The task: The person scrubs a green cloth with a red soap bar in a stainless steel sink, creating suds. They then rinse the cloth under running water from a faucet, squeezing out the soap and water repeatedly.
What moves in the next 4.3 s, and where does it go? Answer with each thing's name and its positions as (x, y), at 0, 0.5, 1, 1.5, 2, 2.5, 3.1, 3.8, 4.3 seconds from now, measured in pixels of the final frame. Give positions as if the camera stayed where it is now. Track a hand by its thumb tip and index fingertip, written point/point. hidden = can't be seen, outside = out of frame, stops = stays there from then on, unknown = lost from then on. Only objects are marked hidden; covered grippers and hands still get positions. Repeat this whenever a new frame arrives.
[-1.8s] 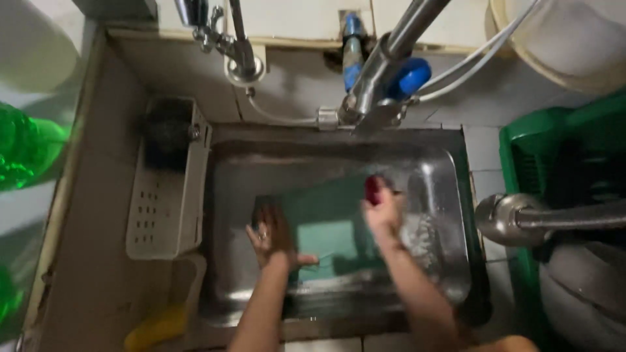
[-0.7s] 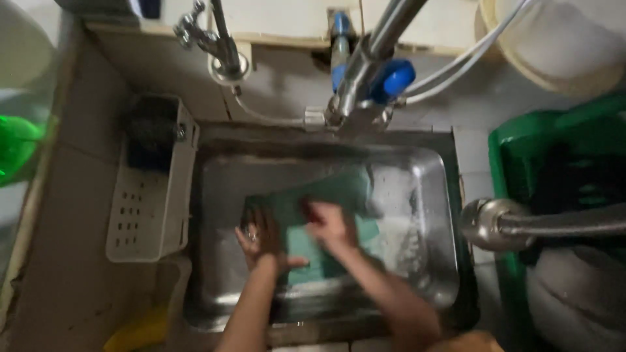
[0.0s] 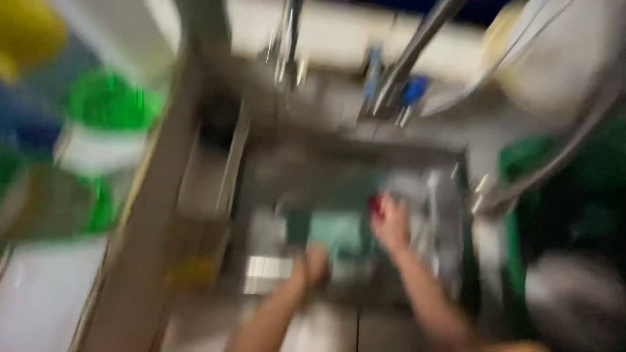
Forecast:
green cloth: (333, 223) (335, 228) (337, 241) (341, 240) (337, 230) (328, 243) (337, 233) (331, 239) (338, 233)
red scrub brush: (377, 206) (376, 224) (346, 208) (377, 250) (386, 255) (380, 258) (388, 199) (363, 215) (389, 230)
left hand: (325, 262)/(320, 267) (305, 268)/(300, 260) (360, 293)/(360, 292) (316, 234)/(320, 232) (334, 242)/(334, 244) (280, 224)/(277, 223) (313, 245)/(304, 219) (320, 268)/(299, 221) (331, 258)/(310, 216)
right hand: (372, 213)/(379, 201) (368, 241)/(383, 212) (349, 217)/(351, 204) (381, 263)/(375, 233) (390, 274)/(383, 237) (385, 279)/(377, 243) (377, 212)/(394, 198) (354, 227)/(368, 202) (376, 235)/(399, 209)

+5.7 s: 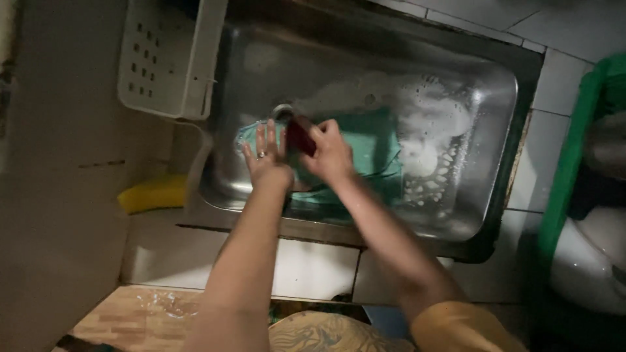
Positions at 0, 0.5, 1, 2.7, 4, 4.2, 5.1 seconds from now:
green cloth: (357, 149) (319, 163) (320, 161) (337, 126) (329, 138) (319, 133) (336, 153)
red scrub brush: (301, 138) (322, 131) (346, 135) (306, 147) (418, 148) (338, 126) (407, 126)
left hand: (300, 174)/(283, 129) (299, 173)/(284, 129) (309, 186)/(281, 129) (276, 166)/(284, 120) (281, 159)/(283, 120) (324, 180)/(295, 116) (279, 166)/(286, 120)
right hand: (312, 153)/(318, 126) (326, 152)/(330, 128) (342, 155)/(346, 125) (305, 161)/(315, 138) (401, 165)/(424, 135) (336, 147)/(352, 109) (392, 138)/(415, 107)

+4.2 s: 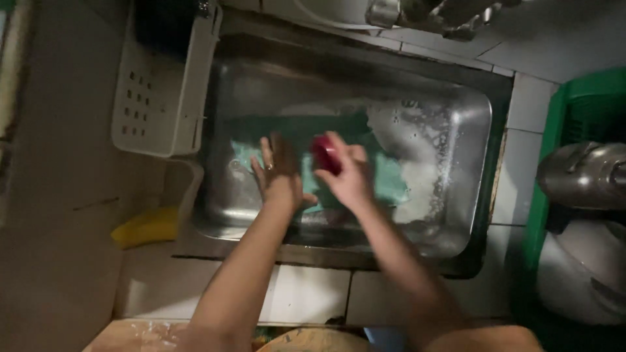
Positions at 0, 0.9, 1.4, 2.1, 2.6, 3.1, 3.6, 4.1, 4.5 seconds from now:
green cloth: (308, 161) (325, 180) (327, 181) (324, 169) (325, 172) (324, 174) (315, 177) (316, 176) (341, 158)
red scrub brush: (326, 155) (392, 152) (406, 149) (318, 189) (341, 192) (371, 169) (324, 153) (329, 159) (301, 171)
left hand: (314, 206)/(285, 146) (270, 195)/(275, 151) (271, 193)/(276, 150) (268, 189)/(272, 150) (275, 192)/(277, 149) (291, 197)/(278, 147) (278, 194)/(277, 153) (277, 189)/(282, 155) (275, 181)/(279, 156)
right hand: (324, 175)/(338, 139) (379, 164)/(398, 134) (384, 156)/(404, 130) (321, 211)/(316, 177) (342, 213)/(351, 180) (363, 185)/(385, 150) (324, 173)/(330, 141) (329, 177)/(332, 146) (311, 187)/(311, 155)

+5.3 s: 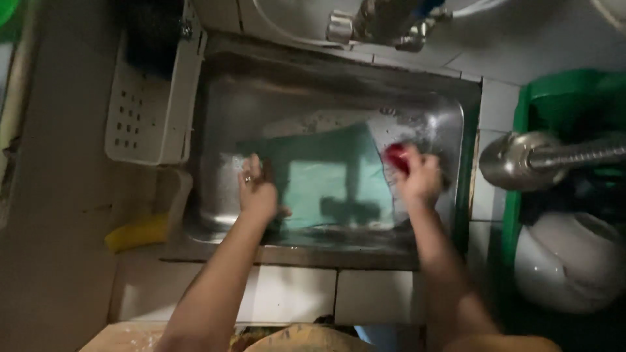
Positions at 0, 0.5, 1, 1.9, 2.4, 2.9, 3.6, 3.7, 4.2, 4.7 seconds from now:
green cloth: (321, 181) (341, 187) (318, 193) (325, 201) (336, 199) (319, 190) (319, 195) (319, 191) (316, 195) (333, 193)
left hand: (283, 210)/(266, 163) (321, 191)/(323, 189) (274, 195)/(291, 198) (344, 174)/(327, 188) (339, 181)/(325, 185) (314, 168)/(327, 181) (324, 177)/(325, 172) (310, 172)/(316, 177) (316, 190)/(315, 195) (332, 184)/(331, 178)
right hand: (394, 177)/(406, 150) (351, 165)/(337, 158) (307, 172)/(315, 171) (308, 178)/(311, 185) (349, 174)/(337, 176) (314, 173)/(320, 177) (331, 187)/(326, 193) (341, 170)/(346, 179) (299, 195)/(304, 199) (339, 186)/(340, 183)

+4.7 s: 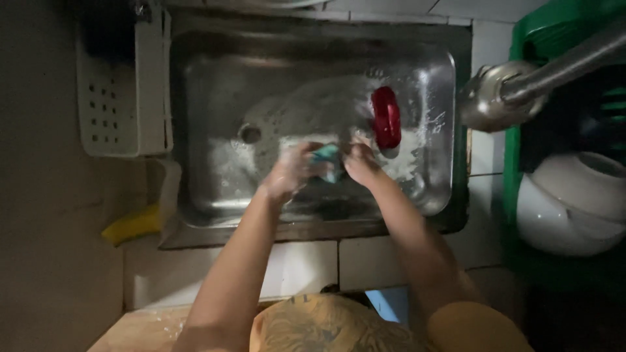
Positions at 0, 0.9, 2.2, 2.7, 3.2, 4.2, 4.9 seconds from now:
green cloth: (328, 161) (318, 196) (327, 202) (326, 207) (335, 186) (329, 184) (312, 164)
left hand: (323, 151)/(322, 145) (297, 134)/(327, 149) (325, 156)/(325, 167) (317, 170)/(316, 184) (349, 153)/(349, 167) (333, 159)/(332, 159) (294, 128)/(316, 144)
right hand: (335, 154)/(336, 150) (325, 136)/(330, 148) (316, 128)/(326, 155) (307, 143)/(321, 164) (329, 116)/(339, 139) (324, 135)/(331, 156) (326, 139)/(325, 152)

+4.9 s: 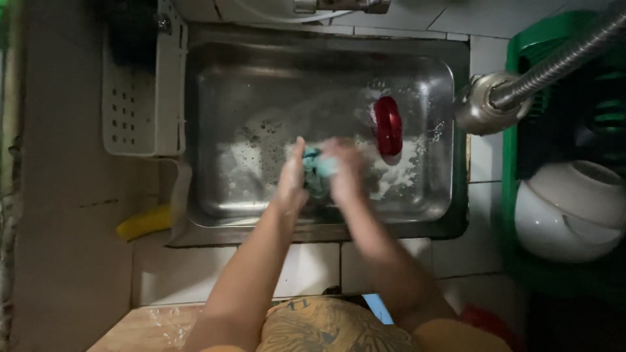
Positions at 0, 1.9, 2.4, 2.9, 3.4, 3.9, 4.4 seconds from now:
green cloth: (317, 168) hidden (340, 190) (337, 191) (333, 191) (332, 172) (344, 194)
left hand: (301, 132)/(321, 149) (326, 166)/(326, 170) (328, 173)/(328, 165) (318, 147)/(322, 149) (338, 160)/(334, 165) (333, 166)/(333, 173) (299, 182)/(315, 192)
right hand: (331, 144)/(330, 157) (309, 158)/(315, 171) (334, 136)/(338, 148) (316, 165)/(325, 168) (329, 139)/(340, 161) (351, 149)/(349, 152) (329, 138)/(337, 148)

